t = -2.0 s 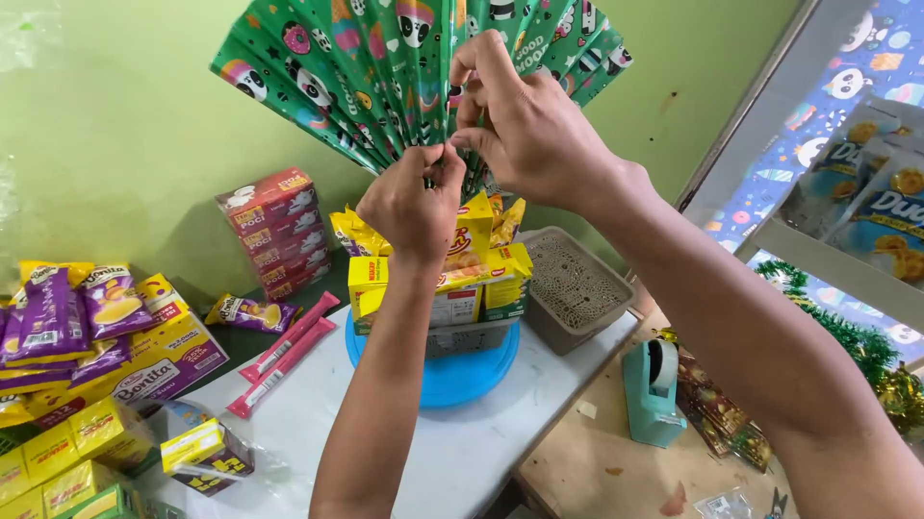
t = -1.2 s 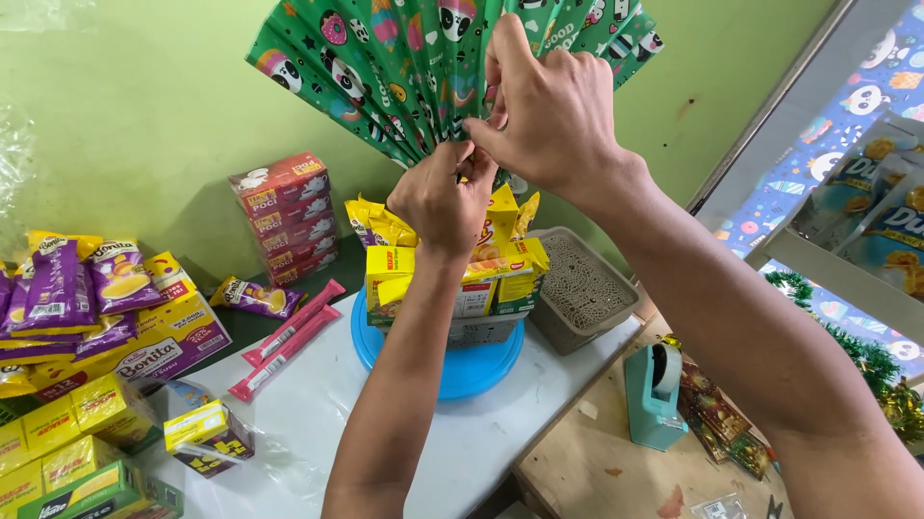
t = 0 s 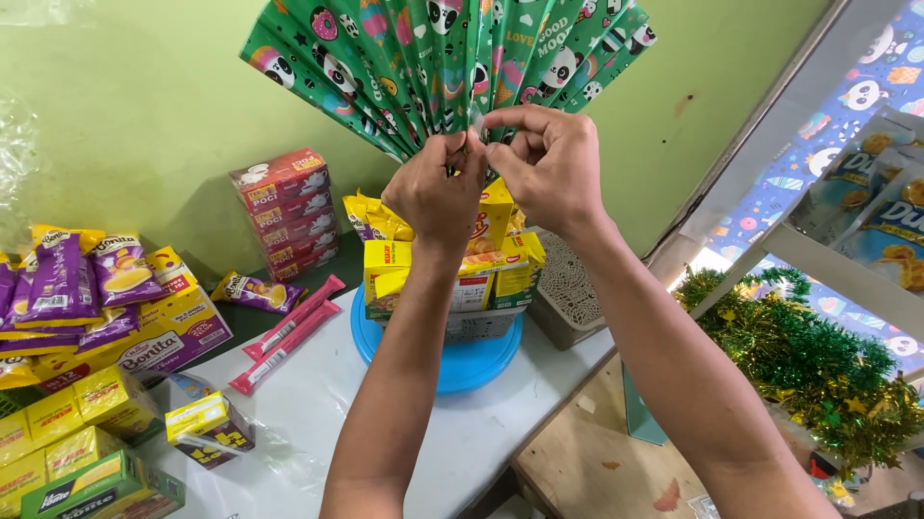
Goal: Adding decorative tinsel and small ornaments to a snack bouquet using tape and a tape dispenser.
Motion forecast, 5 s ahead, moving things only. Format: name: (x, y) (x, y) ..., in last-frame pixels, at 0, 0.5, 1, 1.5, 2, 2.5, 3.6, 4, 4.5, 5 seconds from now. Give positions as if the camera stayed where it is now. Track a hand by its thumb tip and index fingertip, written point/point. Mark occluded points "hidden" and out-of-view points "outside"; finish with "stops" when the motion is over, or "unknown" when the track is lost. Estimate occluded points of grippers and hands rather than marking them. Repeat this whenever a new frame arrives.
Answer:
snack bouquet with green paper fan: (484, 231) (484, 231) (484, 231) (484, 231) (484, 231) (484, 231) (484, 231) (479, 218) (451, 221) (436, 218)
small piece of clear tape: (478, 127) (475, 102) (472, 106) hidden hidden hidden hidden hidden hidden hidden
left hand: (462, 132)/(464, 141) (469, 134)/(462, 138) (469, 133)/(462, 136) (461, 138)/(466, 136) (462, 134)/(464, 142) (471, 132)/(465, 136) (458, 478)/(443, 453) (523, 428)/(489, 378) (441, 420)/(417, 389) (420, 430)/(386, 405)
right hand: (496, 151)/(479, 127) (475, 102)/(477, 103) (471, 108)/(477, 110) (476, 108)/(471, 122) (485, 148)/(498, 125) (465, 106)/(474, 104) (543, 439)/(543, 431) (549, 429)/(547, 427) stops

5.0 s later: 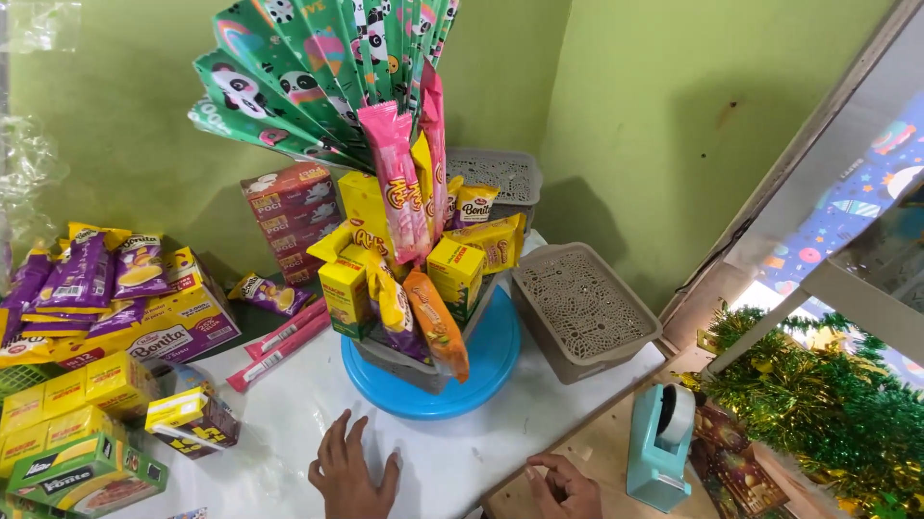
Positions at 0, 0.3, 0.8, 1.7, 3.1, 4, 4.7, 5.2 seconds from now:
snack bouquet with green paper fan: (404, 231) (414, 227) (424, 232) (424, 233) (442, 234) (437, 238) (408, 240) (413, 242)
round blue turntable: (433, 395) (436, 395) (438, 383) (433, 382) (432, 392) (432, 392) (420, 378) (413, 380)
left hand: (393, 450)/(363, 419) (429, 454)/(415, 411) (389, 435)/(361, 394) (432, 461)/(413, 414) (351, 430)/(319, 398) (378, 421)/(349, 380) (454, 439)/(426, 399) (465, 451)/(446, 406)
right hand: (527, 467)/(528, 464) (527, 468)/(527, 464) (528, 469)/(527, 467) (527, 470)/(525, 468) (526, 471)/(523, 473) (526, 470)/(522, 473) (540, 492)/(540, 490) outside

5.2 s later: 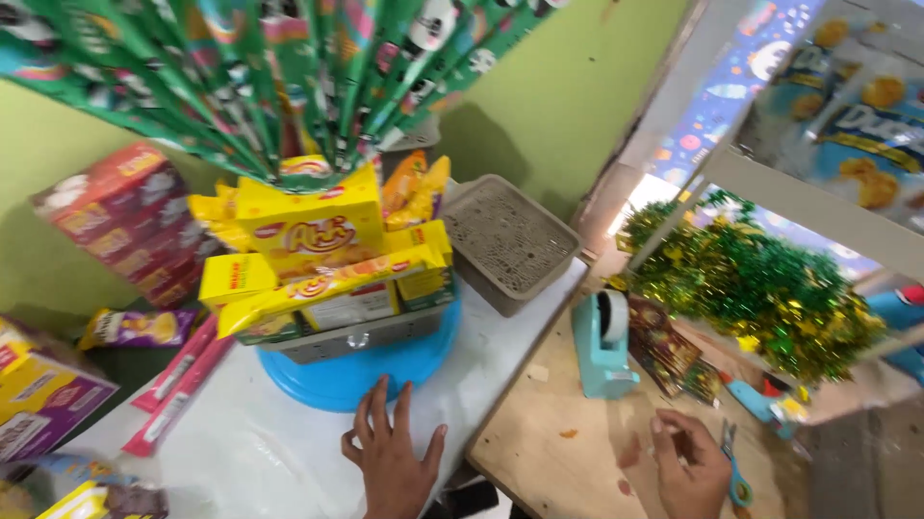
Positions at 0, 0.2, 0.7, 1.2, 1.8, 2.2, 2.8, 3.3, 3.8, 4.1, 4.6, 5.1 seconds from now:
strip of clear tape: hidden hidden hidden (639, 402) (635, 411) (621, 436) (641, 427) (633, 430) (585, 465) (438, 338) (329, 240) (302, 242)
left hand: (444, 426)/(410, 390) (496, 435)/(482, 408) (623, 400)/(624, 369) (614, 401)/(620, 370) (643, 404)/(621, 371) (600, 416)/(615, 433) (640, 401)/(647, 420) (633, 404)/(631, 418) (591, 457)/(594, 438) (435, 317)/(443, 314) (318, 242)/(330, 239) (327, 267)/(336, 250)
right hand: (658, 421)/(656, 416) (691, 410)/(691, 403) (632, 364)/(633, 377) (642, 415)/(638, 431) (630, 419)/(626, 434) (633, 429)/(626, 445) (641, 443)/(638, 462) (631, 441)/(633, 463) (583, 473)/(577, 489) (443, 363)/(443, 378) (394, 294)/(394, 237) (274, 204)/(280, 221)

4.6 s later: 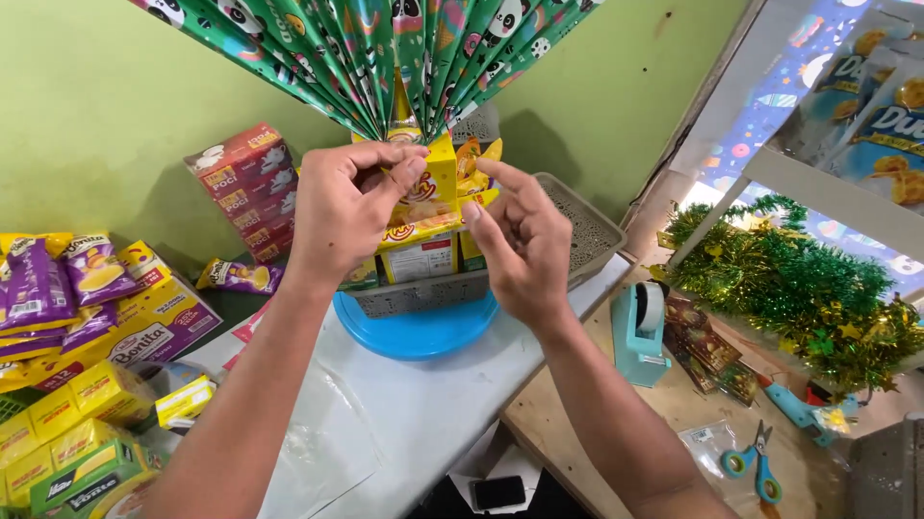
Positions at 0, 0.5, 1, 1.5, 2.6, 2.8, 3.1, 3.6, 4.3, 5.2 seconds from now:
strip of clear tape: (430, 159) (412, 160) (399, 149) (405, 159) (406, 155) (402, 155) (405, 155) (398, 162) (403, 170) (419, 185)
left hand: (424, 158)/(431, 159) (424, 182)/(428, 178) (411, 188)/(436, 196) (416, 186)/(439, 195) (411, 171)/(435, 175) (409, 171)/(432, 180) (409, 170)/(431, 187) (406, 179)/(429, 196) (407, 184)/(435, 196) (413, 200)/(405, 223)
right hand: (469, 204)/(472, 166) (403, 125)/(406, 136) (382, 102)/(392, 99) (388, 107)/(398, 111) (394, 102)/(416, 119) (405, 121)/(411, 138) (417, 168)/(410, 154) (401, 188)/(405, 177) (411, 212)/(392, 147) (451, 251)/(419, 189)

